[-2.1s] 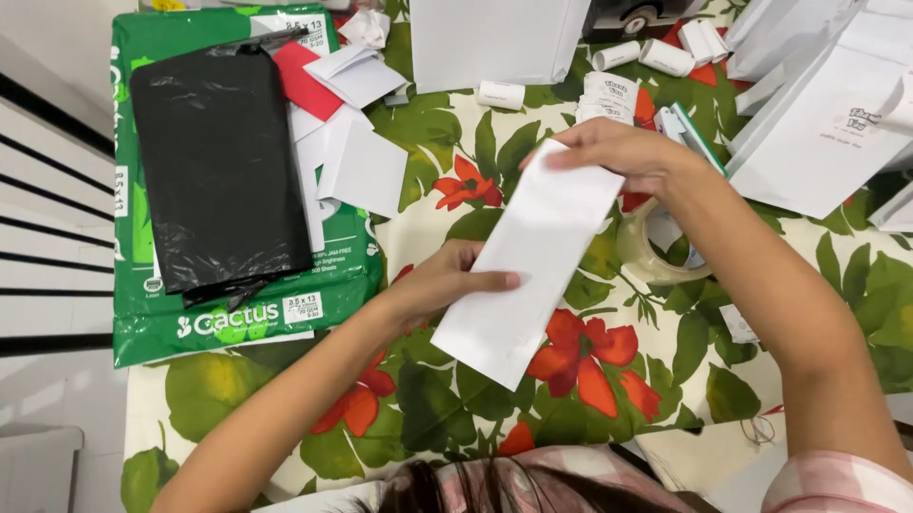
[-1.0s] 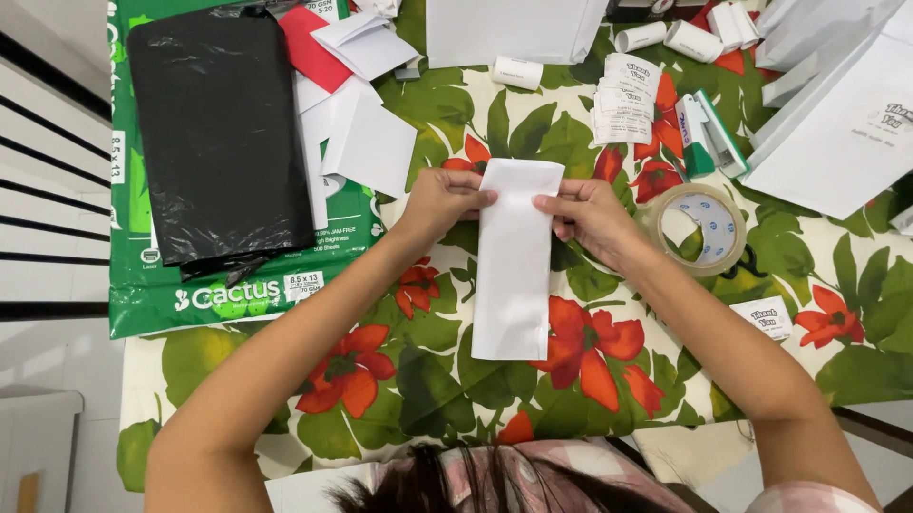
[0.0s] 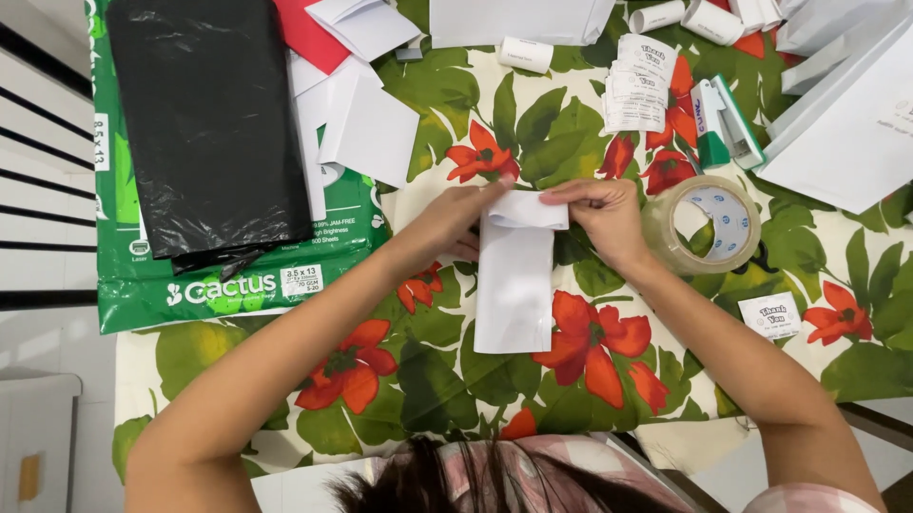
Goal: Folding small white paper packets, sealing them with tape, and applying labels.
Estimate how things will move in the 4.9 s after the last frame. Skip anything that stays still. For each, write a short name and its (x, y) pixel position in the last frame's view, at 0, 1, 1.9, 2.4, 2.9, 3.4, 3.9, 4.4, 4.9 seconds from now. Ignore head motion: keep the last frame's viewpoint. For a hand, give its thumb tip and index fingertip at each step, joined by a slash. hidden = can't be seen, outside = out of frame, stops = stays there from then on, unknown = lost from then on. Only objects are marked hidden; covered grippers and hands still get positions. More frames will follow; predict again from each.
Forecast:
white paper packet: (518, 271) (517, 256) (524, 239) stops
roll of clear tape: (702, 227) (702, 227) (674, 212) (661, 187) (661, 196) (687, 200) (671, 195) (693, 184) (697, 194)
black-handled scissors: hidden hidden (759, 230) (759, 230) (759, 230) (759, 230) (759, 230) (743, 224) (823, 237)
left hand: (510, 176)/(502, 202) (499, 218)/(494, 166) (568, 234)/(582, 170) (659, 212)/(632, 134) (638, 163)/(631, 147) (704, 147)/(692, 154) (766, 112)/(750, 125) (722, 114)/(749, 85) (715, 119)/(756, 93)
right hand: (554, 202)/(549, 193) (540, 209)/(540, 184) (671, 275)/(675, 249) (631, 247)/(651, 232) (625, 255)/(645, 243) (649, 226)/(672, 215) (661, 193)/(661, 196) (756, 269)/(766, 243) (844, 280)/(835, 231)

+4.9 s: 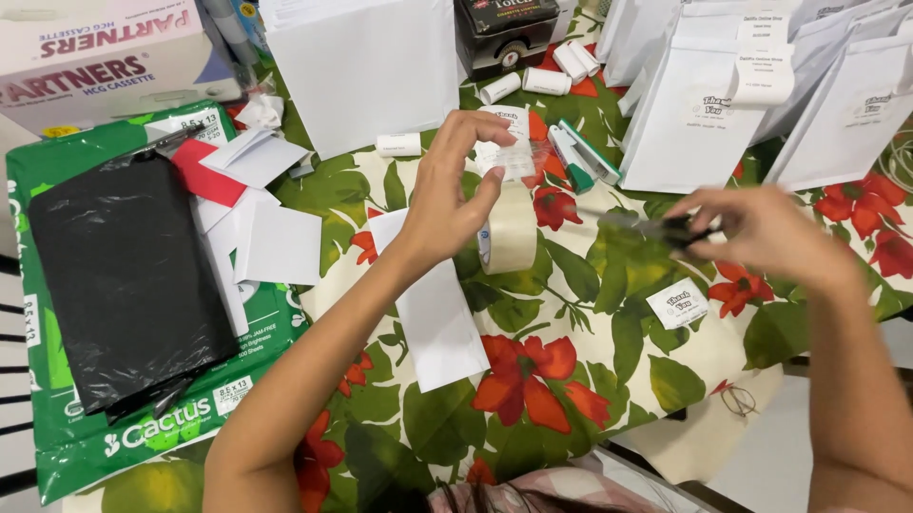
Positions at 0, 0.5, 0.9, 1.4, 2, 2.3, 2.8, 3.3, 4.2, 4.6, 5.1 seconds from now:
roll of clear tape: (508, 228) (509, 229) (508, 225) (508, 225) (506, 227) (507, 229) (507, 229) (505, 227) (492, 211) stops
black-handled scissors: (656, 228) (605, 158) (600, 149) (591, 150) (597, 154) (608, 151) (589, 160) (594, 159) (610, 232) (602, 238) (602, 238)
left hand: (494, 170)/(510, 146) (498, 179)/(511, 147) (494, 177)/(509, 148) (496, 177)/(507, 151) (508, 164)/(488, 132) (502, 158)/(475, 115) (500, 156)/(476, 113) (524, 202)/(442, 101) (469, 248)/(537, 196) (492, 242)/(470, 154) (428, 234)/(396, 150)
right hand: (689, 257)/(665, 220) (651, 198)/(619, 142) (646, 194)/(612, 128) (637, 179)/(604, 132) (629, 184)/(616, 138) (649, 197)/(617, 130) (629, 195)/(600, 144) (626, 185)/(609, 145) (634, 255)/(640, 247) (589, 219)/(590, 201) (491, 225)/(495, 218)

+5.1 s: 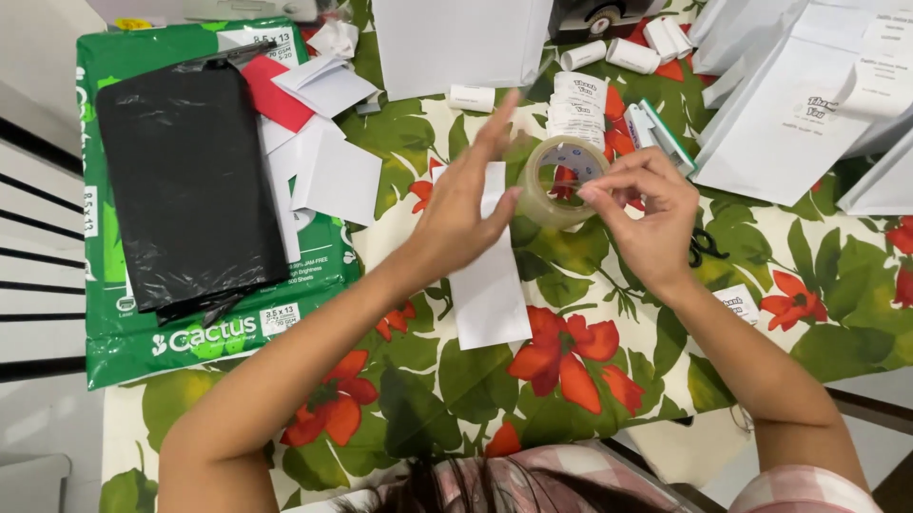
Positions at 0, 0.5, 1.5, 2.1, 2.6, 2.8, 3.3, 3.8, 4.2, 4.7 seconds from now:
white paper packet: (482, 264) (484, 271) (485, 279) (469, 249) (467, 243) (463, 238) (452, 230) (457, 231) (454, 236) (432, 215)
left hand: (518, 185)/(514, 87) (449, 152)/(455, 125) (469, 224)/(430, 163) (432, 205)/(367, 162) (442, 202)/(354, 157) (437, 195)/(351, 144) (426, 190)/(359, 146) (430, 190)/(370, 146) (436, 193)/(383, 147) (406, 177)/(342, 140)
right hand: (578, 188)/(585, 181) (499, 310)/(509, 269) (503, 313)/(515, 263) (466, 192)/(510, 132) (471, 175)/(507, 127) (468, 180)/(507, 123) (462, 181)/(478, 175) (453, 193)/(474, 180) (477, 149)/(465, 174) (442, 187)/(437, 163)

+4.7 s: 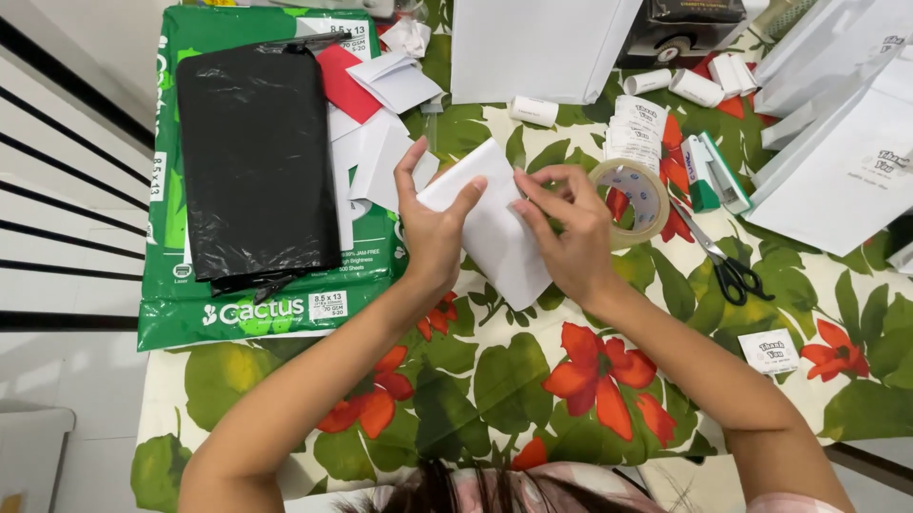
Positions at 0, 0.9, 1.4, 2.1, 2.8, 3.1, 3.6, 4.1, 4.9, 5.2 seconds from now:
white paper packet: (489, 224) (499, 235) (508, 229) (510, 230) (521, 240) stops
left hand: (481, 185)/(420, 140) (486, 175)/(440, 145) (461, 190)/(456, 200) (473, 201)/(458, 209) (473, 201)/(483, 200) (480, 203)/(490, 200) (473, 205)/(484, 207) (480, 202)/(499, 212) (478, 207)/(481, 210) (501, 201)/(489, 196)
right hand: (516, 199)/(514, 174) (497, 191)/(495, 194) (514, 184)/(507, 185) (500, 191)/(508, 190) (494, 205)/(510, 192) (493, 208)/(507, 190) (493, 210)/(507, 193) (536, 163)/(520, 203) (532, 162)/(525, 190) (521, 164)/(508, 189)

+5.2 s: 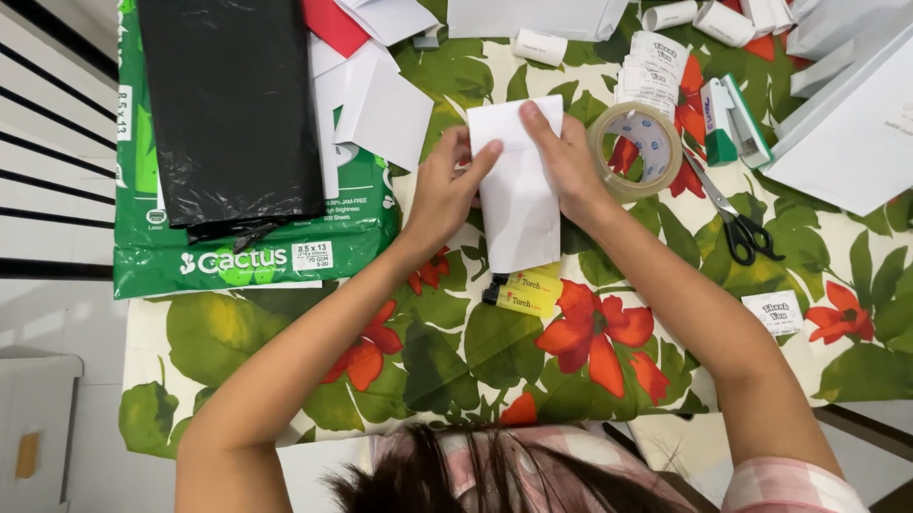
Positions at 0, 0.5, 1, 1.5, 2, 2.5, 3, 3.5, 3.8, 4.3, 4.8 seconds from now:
white paper packet: (518, 185) (513, 214) (525, 212) (471, 117) (467, 136) (465, 171) (469, 146) (459, 180) (480, 150) (459, 148) (437, 176)
yellow Torch lighter: hidden hidden hidden (588, 275) (588, 275) (584, 263) (698, 129) hidden hidden hidden hidden
left hand: (497, 143)/(485, 139) (489, 155)/(469, 144) (526, 169)/(513, 161) (409, 100)/(424, 104) (415, 97)/(445, 103) (416, 122)/(452, 125) (407, 122)/(434, 101) (416, 126)/(454, 126) (409, 103)/(455, 98) (384, 96)/(422, 81) (366, 88)/(419, 128)
right hand: (520, 100)/(506, 130) (541, 313)/(552, 277) (570, 285)/(592, 229) (610, 230)/(612, 201) (567, 217)/(570, 204) (604, 279)/(607, 271) (638, 168)/(656, 67) (634, 155)/(645, 127) (575, 162)/(566, 142) (521, 146)/(537, 94) (503, 189)/(501, 103)

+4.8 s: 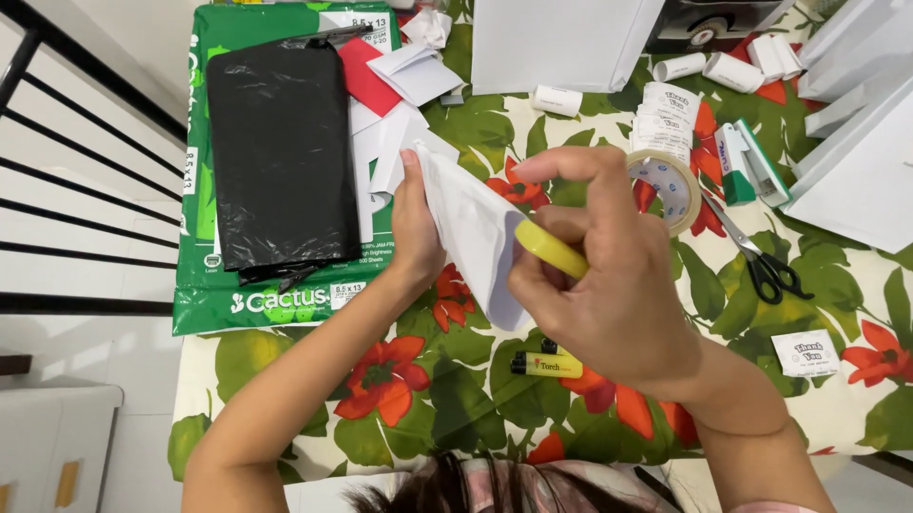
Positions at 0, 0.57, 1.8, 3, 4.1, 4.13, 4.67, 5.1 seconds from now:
white paper packet: (471, 234) (473, 253) (550, 258) (647, 131) (535, 246) stops
yellow Torch lighter: hidden hidden (582, 222) (808, 52) hidden hidden (642, 308) (615, 320)
left hand: (405, 153)/(452, 186) (402, 148)/(450, 174) (458, 160)/(490, 172) (494, 198)/(475, 219) (441, 181)/(475, 165) stops
right hand: (533, 251)/(532, 184) (526, 264)/(540, 193) (590, 288)/(651, 192) (768, 73)/outside (578, 377)/(660, 229) (581, 379)/(664, 230) (581, 367)/(657, 237) (578, 340)/(604, 330)

